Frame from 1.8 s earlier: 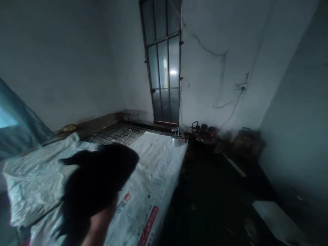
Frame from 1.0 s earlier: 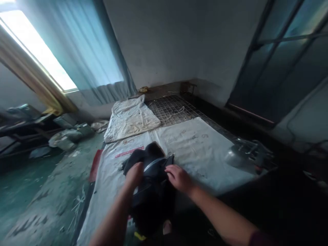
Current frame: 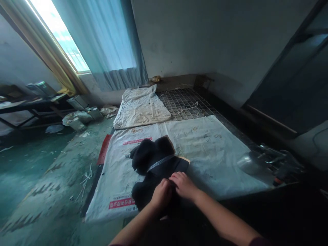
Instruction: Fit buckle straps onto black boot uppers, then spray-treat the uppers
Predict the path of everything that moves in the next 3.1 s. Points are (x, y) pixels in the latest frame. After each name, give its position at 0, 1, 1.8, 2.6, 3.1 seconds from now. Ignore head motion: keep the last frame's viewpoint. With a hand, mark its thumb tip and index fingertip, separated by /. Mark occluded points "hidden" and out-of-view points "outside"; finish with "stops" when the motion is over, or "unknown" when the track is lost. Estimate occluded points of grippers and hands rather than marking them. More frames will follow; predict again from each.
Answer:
stack of black boot uppers: (158, 174) (160, 176) (167, 164) stops
white tie string: (161, 161) (162, 165) (175, 162) (186, 163) (196, 160)
left hand: (168, 187)/(170, 188) (177, 196)/(174, 192) (172, 168)/(172, 164) (176, 165)/(180, 162) (178, 165)/(182, 162)
right hand: (177, 186)/(168, 179) (173, 184)/(174, 191) (178, 165)/(179, 166) (191, 158)/(194, 164) (218, 148)/(221, 156)

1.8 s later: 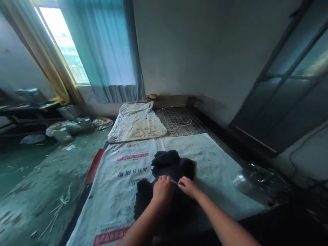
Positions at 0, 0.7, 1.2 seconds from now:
white tie string: (174, 182) (187, 184) (199, 179)
left hand: (172, 189)/(172, 184) (175, 186)/(179, 182) (176, 186)/(180, 182)
right hand: (178, 186)/(179, 186) (192, 177)/(196, 185) (219, 167)/(223, 176)

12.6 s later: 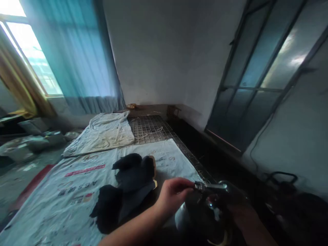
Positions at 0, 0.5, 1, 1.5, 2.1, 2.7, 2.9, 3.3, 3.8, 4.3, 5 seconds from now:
stack of black boot uppers: (129, 190) (129, 190) (130, 191) (133, 197) (132, 196) (135, 194) stops
metal spray gun: (195, 198) (195, 221) (187, 202) (182, 189) (183, 180) (187, 189) (188, 194) (188, 189) (182, 175) (177, 192) (161, 215)
left hand: (193, 189)/(193, 187) (180, 200)/(181, 205) (159, 217)/(160, 192) (154, 226)/(158, 216) (150, 235)/(155, 220) outside/(133, 244) outside outside outside outside outside

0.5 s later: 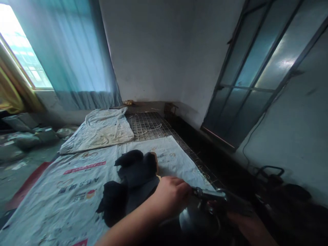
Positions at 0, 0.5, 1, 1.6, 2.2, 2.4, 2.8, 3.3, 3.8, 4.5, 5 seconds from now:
stack of black boot uppers: (132, 186) (133, 186) (136, 193) (135, 191) (140, 189) stops
metal spray gun: (201, 210) (193, 194) (187, 182) (187, 175) (190, 183) (192, 187) (191, 183) (185, 170) (182, 186) (168, 207) (173, 177)
left hand: (188, 192)/(189, 197) (163, 209)/(162, 186) (157, 218)/(161, 209) (154, 227)/(158, 213) outside/(140, 235) outside outside outside outside outside outside

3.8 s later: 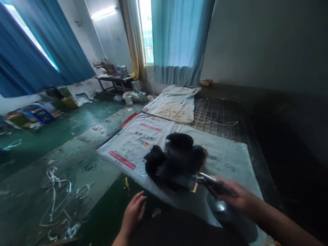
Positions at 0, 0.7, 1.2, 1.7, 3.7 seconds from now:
metal spray gun: (218, 197) (189, 197) (212, 181) (205, 164) (204, 200)
left hand: (142, 203)/(145, 199) (141, 208)/(146, 204) (144, 203)/(148, 200) (148, 200)/(152, 198) (128, 148)/(128, 146)
right hand: (218, 195)/(205, 181) (195, 203)/(179, 186) (210, 178)/(203, 165) (202, 158)/(196, 146) (207, 205)/(201, 188)

